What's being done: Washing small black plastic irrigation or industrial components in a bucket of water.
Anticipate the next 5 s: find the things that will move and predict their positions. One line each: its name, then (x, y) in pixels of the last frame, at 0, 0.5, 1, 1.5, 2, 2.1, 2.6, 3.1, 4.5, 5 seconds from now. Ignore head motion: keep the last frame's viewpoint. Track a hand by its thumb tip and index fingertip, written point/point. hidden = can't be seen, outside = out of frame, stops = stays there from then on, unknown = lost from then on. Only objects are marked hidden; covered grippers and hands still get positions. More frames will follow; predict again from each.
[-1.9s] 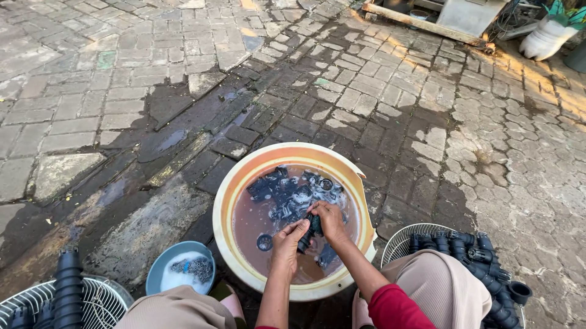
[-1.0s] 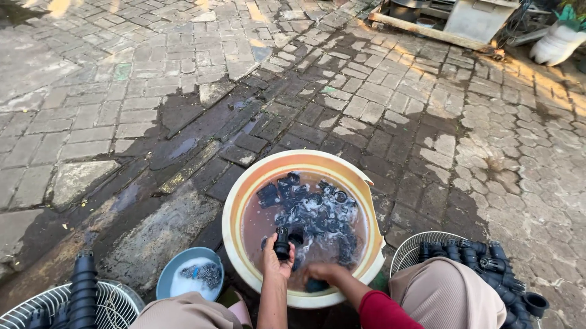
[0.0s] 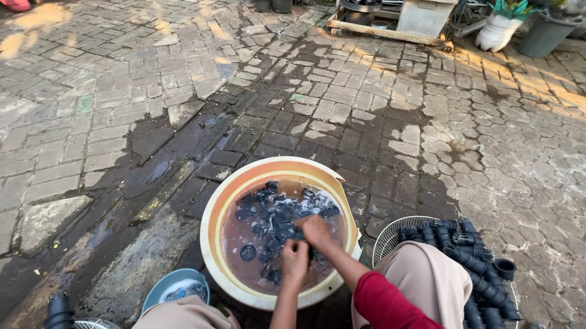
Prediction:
dark green scouring pad: hidden hidden hidden (311, 231) (309, 237) (294, 238) (292, 243) (311, 224) hidden hidden
small black plastic net pot: (297, 247) (310, 250) (317, 260) (291, 244) (295, 247) (288, 248) (287, 251) (301, 242) (288, 260) (299, 267)
left hand: (304, 241)/(305, 247) (320, 253)/(301, 231) (320, 271)/(307, 231) (280, 236)/(287, 239) (284, 238)/(294, 239) (278, 237)/(288, 241) (277, 236)/(290, 241) (292, 238)/(295, 239) (284, 257)/(281, 263) (287, 256)/(285, 259)
right hand: (296, 226)/(296, 228) (304, 236)/(307, 236) (302, 244)/(307, 250) (307, 214)/(298, 221) (308, 222)/(300, 229) (297, 224)/(289, 229) (287, 231)/(282, 229) (305, 223)/(302, 222) (286, 249)/(285, 248) (285, 250)/(288, 251)

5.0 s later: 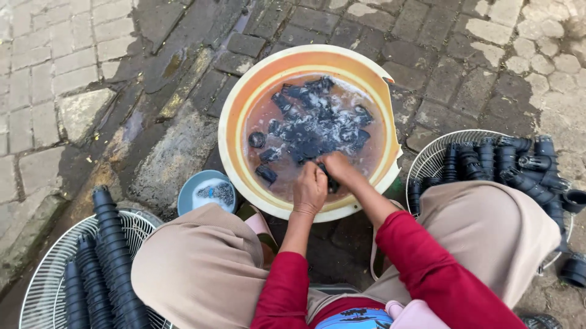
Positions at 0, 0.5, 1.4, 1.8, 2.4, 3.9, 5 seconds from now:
dark green scouring pad: hidden hidden (336, 154) (328, 164) (347, 150) hidden (339, 149)
small black plastic net pot: (327, 178) (308, 176) (313, 168) (327, 175) (321, 168) hidden hidden
left hand: (314, 168)/(312, 171) (298, 164)/(310, 171) (310, 168)/(321, 172) (313, 168)/(327, 177) (309, 157)/(319, 165) (298, 157)/(289, 153) (336, 168)/(327, 155)
right hand: (314, 159)/(317, 159) (308, 153)/(305, 158) (342, 134)/(332, 141) (325, 153)/(325, 153) (352, 130)/(344, 129) (322, 173)/(329, 164) (340, 134)/(334, 141)

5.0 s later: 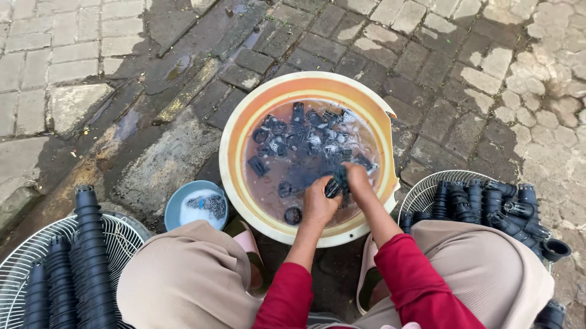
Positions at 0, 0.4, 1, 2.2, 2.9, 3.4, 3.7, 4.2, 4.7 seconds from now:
dark green scouring pad: (342, 176) hidden hidden hidden (327, 181) (319, 180) (348, 181) (338, 190) (332, 184)
small black plastic net pot: (332, 187) (320, 188) (317, 194) (328, 196) (322, 193) (317, 191) (327, 189) (316, 185) (322, 188)
left hand: (340, 196)/(333, 182) (330, 187)/(312, 172) (331, 195)/(327, 179) (334, 198)/(323, 189) (315, 176)/(325, 174) (307, 179)/(321, 188) (318, 177)/(338, 194) (303, 171)/(311, 178) (315, 169)/(323, 178)
right hand: (345, 162)/(338, 168) (323, 184)/(323, 178) (320, 181)/(321, 181) (331, 175)/(333, 179) (320, 178)/(323, 165) (325, 175)/(320, 172) (349, 166)/(342, 174) (336, 180)/(332, 173) (332, 198)/(331, 181)

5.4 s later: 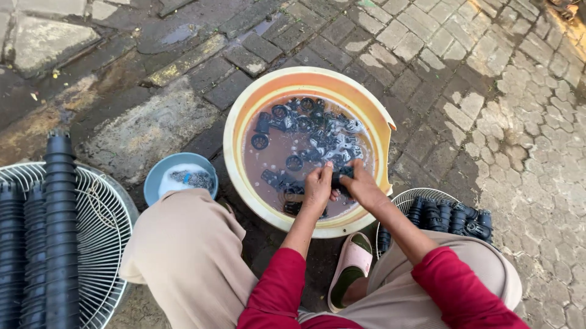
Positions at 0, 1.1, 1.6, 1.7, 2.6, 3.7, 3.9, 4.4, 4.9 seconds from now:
dark green scouring pad: (345, 175) (354, 191) (345, 181) (342, 185) (345, 188) (374, 184) (466, 199) hidden hidden
small black plastic net pot: (335, 179) (348, 173) (335, 176) (332, 181) (337, 192) hidden hidden hidden hidden
short stack of black net pots: hidden hidden hidden hidden hidden hidden hidden (492, 285) (490, 262)
left hand: (330, 163)/(333, 178) (338, 159)/(340, 162) (320, 162)/(333, 180) (318, 163)/(330, 173) (330, 179)/(333, 194) (321, 210)/(319, 205) (329, 206)/(324, 207) (316, 205)/(313, 199) (321, 202)/(320, 196)
right hand: (343, 177)/(350, 167) (359, 175)/(352, 172) (341, 190)/(338, 173) (337, 190)/(337, 175) (354, 201)/(345, 191) (375, 174)/(363, 174) (461, 187)/(452, 191) (504, 271)/(503, 272) (493, 255)/(489, 246)

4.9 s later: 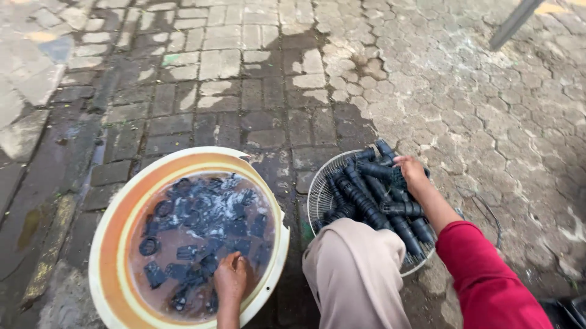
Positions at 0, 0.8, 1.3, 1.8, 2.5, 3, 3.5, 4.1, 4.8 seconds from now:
dark green scouring pad: hidden hidden hidden hidden (210, 252) (212, 241) (236, 226) (243, 222) (221, 241)
short stack of black net pots: (403, 174) (176, 281) hidden hidden hidden hidden hidden hidden hidden
small black plastic net pot: hidden hidden (216, 262) (232, 270) (218, 253) (219, 256) (211, 252) (223, 243) (216, 257)
left hand: (240, 260)/(237, 254) (145, 289)/(165, 274) (191, 258)/(203, 249) (214, 251)/(224, 244) (209, 249)/(219, 248) (232, 253)/(217, 254) (215, 249)/(216, 244) (232, 250)/(228, 236) (201, 250)/(211, 250)
right hand: (401, 165)/(394, 160) (229, 287)/(222, 270) (211, 258)/(202, 252) (217, 264)/(213, 258) (205, 261)/(205, 246) (208, 256)/(204, 247) (235, 213)/(223, 208) (237, 208)/(232, 209) (207, 249)/(205, 230)

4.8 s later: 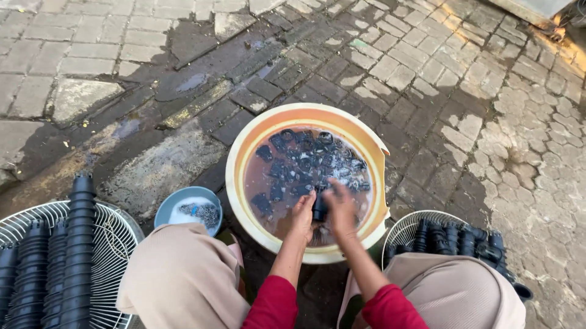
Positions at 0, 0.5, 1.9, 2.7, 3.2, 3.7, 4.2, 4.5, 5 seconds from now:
dark green scouring pad: (330, 198) (312, 198) hidden (351, 180) (344, 190) (338, 199) (333, 206) (330, 207) (326, 208)
small black plastic net pot: (320, 206) (308, 212) (318, 216) (300, 204) hidden hidden hidden hidden hidden
small black plastic net pot: hidden hidden hidden hidden hidden (331, 215) (325, 211) (323, 209) (320, 207)
left hand: (315, 192)/(318, 198) (303, 193)/(311, 200) (313, 194)/(310, 198) (285, 193)/(294, 205) (300, 200)/(296, 210) (327, 205)/(330, 213) (314, 200)/(317, 209) (311, 197)/(309, 201) (309, 194)/(313, 201)
right hand: (324, 195)/(330, 181) (318, 199)/(321, 188) (313, 205)/(310, 199) (344, 179)/(347, 174) (327, 205)/(320, 201) (338, 187)/(337, 195) (341, 189)/(335, 190) (315, 198)/(317, 195) (326, 196)/(317, 198)

